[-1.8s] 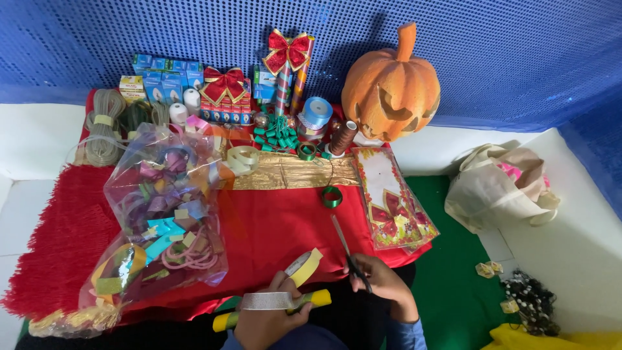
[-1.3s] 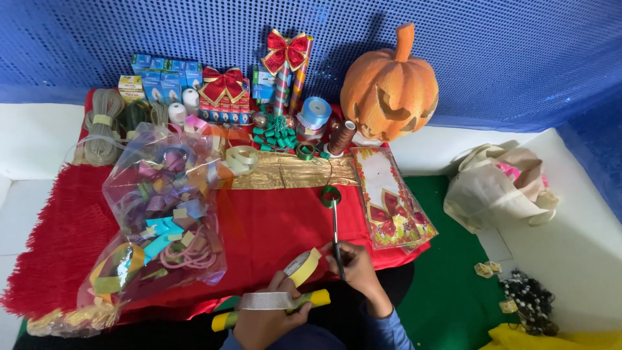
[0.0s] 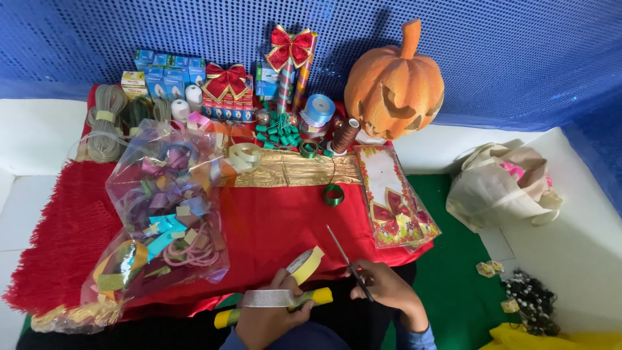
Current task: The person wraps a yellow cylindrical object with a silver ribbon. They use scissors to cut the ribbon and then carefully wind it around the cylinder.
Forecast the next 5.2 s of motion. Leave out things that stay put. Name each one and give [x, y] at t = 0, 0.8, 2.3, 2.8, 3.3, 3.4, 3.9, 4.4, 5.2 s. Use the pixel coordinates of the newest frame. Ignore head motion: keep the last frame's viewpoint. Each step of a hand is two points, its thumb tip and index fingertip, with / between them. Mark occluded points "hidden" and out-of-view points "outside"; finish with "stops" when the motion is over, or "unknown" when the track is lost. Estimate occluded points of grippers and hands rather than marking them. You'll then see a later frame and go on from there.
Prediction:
red and black scissors: [353, 268] [344, 280] [347, 281] [347, 280] [369, 256] [369, 254] [365, 250] [364, 256] [362, 248]
right hand: [347, 292]/[345, 277] [346, 307]/[342, 294] [350, 301]/[346, 295] [349, 298]/[346, 295] [355, 273]/[360, 267] [355, 272]/[362, 263] [366, 268]/[375, 250] [370, 268]/[370, 249] [366, 259]/[368, 242]

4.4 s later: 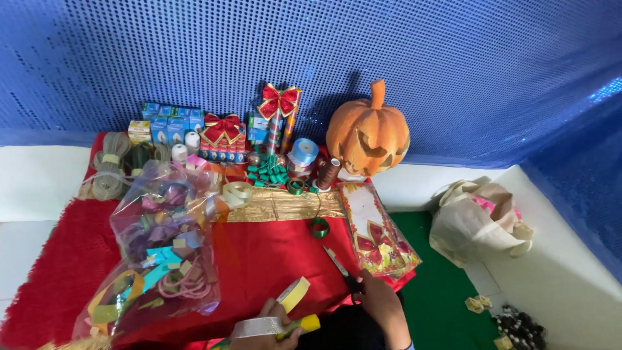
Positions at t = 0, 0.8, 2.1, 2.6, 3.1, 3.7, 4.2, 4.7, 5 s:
yellow cylinder with green stripes: [269, 336] [264, 336] [261, 337] [263, 336] [264, 340] [261, 340] [261, 341] [260, 340] [259, 317]
silver ribbon: [257, 327] [257, 324] [254, 325] [254, 328] [254, 330] [252, 331] [252, 330] [249, 330] [247, 306]
red and black scissors: [346, 275] [345, 269] [342, 258] stops
roll of masking tape: [293, 294] [292, 288] [289, 291] [310, 272] [361, 207] stops
left hand: [300, 332]/[283, 321] [301, 327]/[283, 321] [294, 330]/[280, 323] [294, 333]/[280, 326] [292, 332]/[283, 324] [292, 331]/[280, 323] [291, 331]/[280, 325] [288, 328]/[277, 323] [286, 295]/[276, 298]
right hand: [356, 299]/[356, 280] [352, 289]/[353, 273] [301, 289]/[290, 280] [327, 273]/[323, 259] [373, 210]/[372, 217] [360, 218]/[361, 222] [344, 235]/[348, 242] [346, 232]/[346, 240] [335, 238]/[337, 245]

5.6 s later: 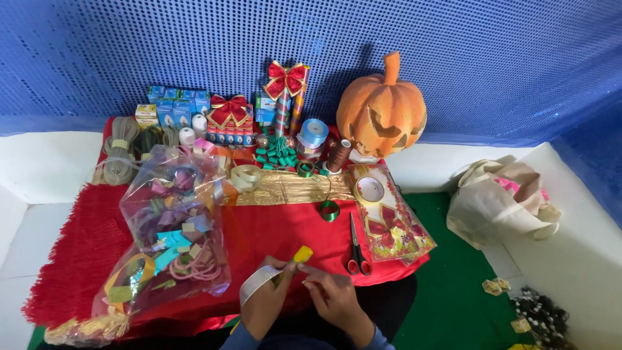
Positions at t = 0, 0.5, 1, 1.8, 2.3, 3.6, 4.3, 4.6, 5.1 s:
silver ribbon: [257, 280] [258, 283] [256, 285] [262, 292] [265, 292] [266, 293] [270, 297] [272, 303] [270, 293]
left hand: [292, 266]/[285, 269] [292, 268]/[283, 270] [292, 268]/[282, 271] [298, 272]/[285, 274] [302, 274]/[288, 275] [303, 276]/[291, 275] [310, 279]/[293, 278] stops
right hand: [308, 283]/[307, 279] [306, 282]/[306, 278] [307, 286]/[308, 283] [309, 272]/[310, 272] [311, 270]/[313, 271] [313, 268]/[320, 255] [315, 271]/[323, 260] [318, 271]/[325, 263] [325, 264]/[324, 263]

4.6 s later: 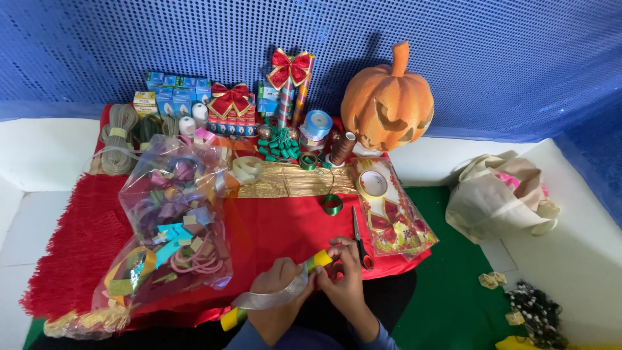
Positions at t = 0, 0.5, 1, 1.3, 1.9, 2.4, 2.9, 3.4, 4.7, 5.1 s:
yellow cylinder with green stripes: [278, 289] [278, 290] [280, 288] [282, 289] [290, 280] [288, 290] [284, 292] [295, 279] [291, 265] [292, 263]
silver ribbon: [275, 297] [273, 288] [267, 282] [267, 283] [257, 277] [267, 289] [276, 307] [278, 307] [269, 305] [268, 317]
left hand: [314, 270]/[298, 276] [312, 273]/[296, 273] [309, 273]/[294, 271] [313, 274]/[298, 272] [307, 267]/[299, 272] [312, 277]/[300, 272] [317, 277]/[300, 276] [307, 277]/[313, 262] [296, 276]/[314, 261] [300, 270]/[310, 259]
right hand: [321, 266]/[328, 258] [329, 259]/[327, 258] [318, 268]/[324, 256] [320, 268]/[327, 258] [318, 271]/[321, 246] [318, 271]/[320, 249] [321, 269]/[318, 259] [331, 254]/[335, 242] [316, 258]/[332, 246] [309, 268]/[320, 254]

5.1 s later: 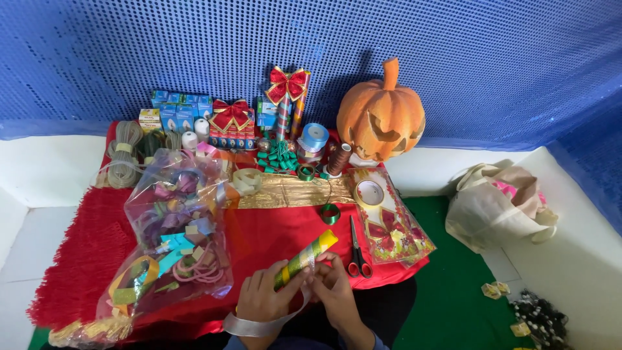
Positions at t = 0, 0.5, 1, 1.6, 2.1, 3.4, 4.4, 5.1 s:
yellow cylinder with green stripes: [291, 271] [290, 272] [292, 270] [291, 277] [290, 279] [301, 286] [311, 268] [303, 249]
silver ribbon: [267, 326] [269, 327] [267, 320] [264, 319] [267, 318] [270, 325] [274, 329] [282, 308]
left hand: [298, 278]/[308, 266] [292, 281]/[290, 262] [289, 278]/[279, 256] [287, 279]/[281, 253] [297, 284]/[288, 258] [295, 285]/[286, 261] [299, 299]/[311, 293] [291, 273]/[294, 296]
right hand: [308, 275]/[318, 262] [308, 273]/[308, 264] [307, 273]/[304, 273] [305, 275]/[307, 278] [307, 277]/[309, 282] [304, 284]/[300, 281] [315, 273]/[314, 265] [312, 271]/[315, 277]

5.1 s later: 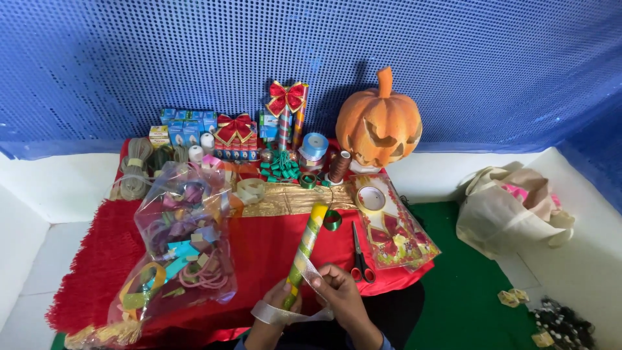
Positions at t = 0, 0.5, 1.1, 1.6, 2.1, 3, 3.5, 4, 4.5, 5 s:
yellow cylinder with green stripes: [302, 258] [305, 256] [305, 255] [313, 261] [313, 268] [322, 264] [320, 264] [322, 264] [319, 263] [317, 264]
silver ribbon: [283, 316] [282, 315] [282, 314] [283, 314] [285, 316] [291, 335] [287, 332] stops
left hand: [291, 282]/[294, 305] [294, 281]/[299, 295] [295, 279]/[308, 277] [294, 285]/[310, 298] [296, 284]/[316, 305] [305, 292]/[307, 304] [298, 288]/[316, 307] [299, 292]/[304, 312] [301, 296]/[311, 313] [294, 293]/[306, 318]
right hand: [312, 279]/[314, 285] [310, 281]/[315, 287] [310, 285]/[316, 289] [313, 281]/[317, 279] [311, 281]/[310, 284] [319, 283]/[316, 272] [319, 289]/[305, 286] [320, 282]/[315, 288] [316, 286]/[310, 284] [312, 295]/[303, 294]

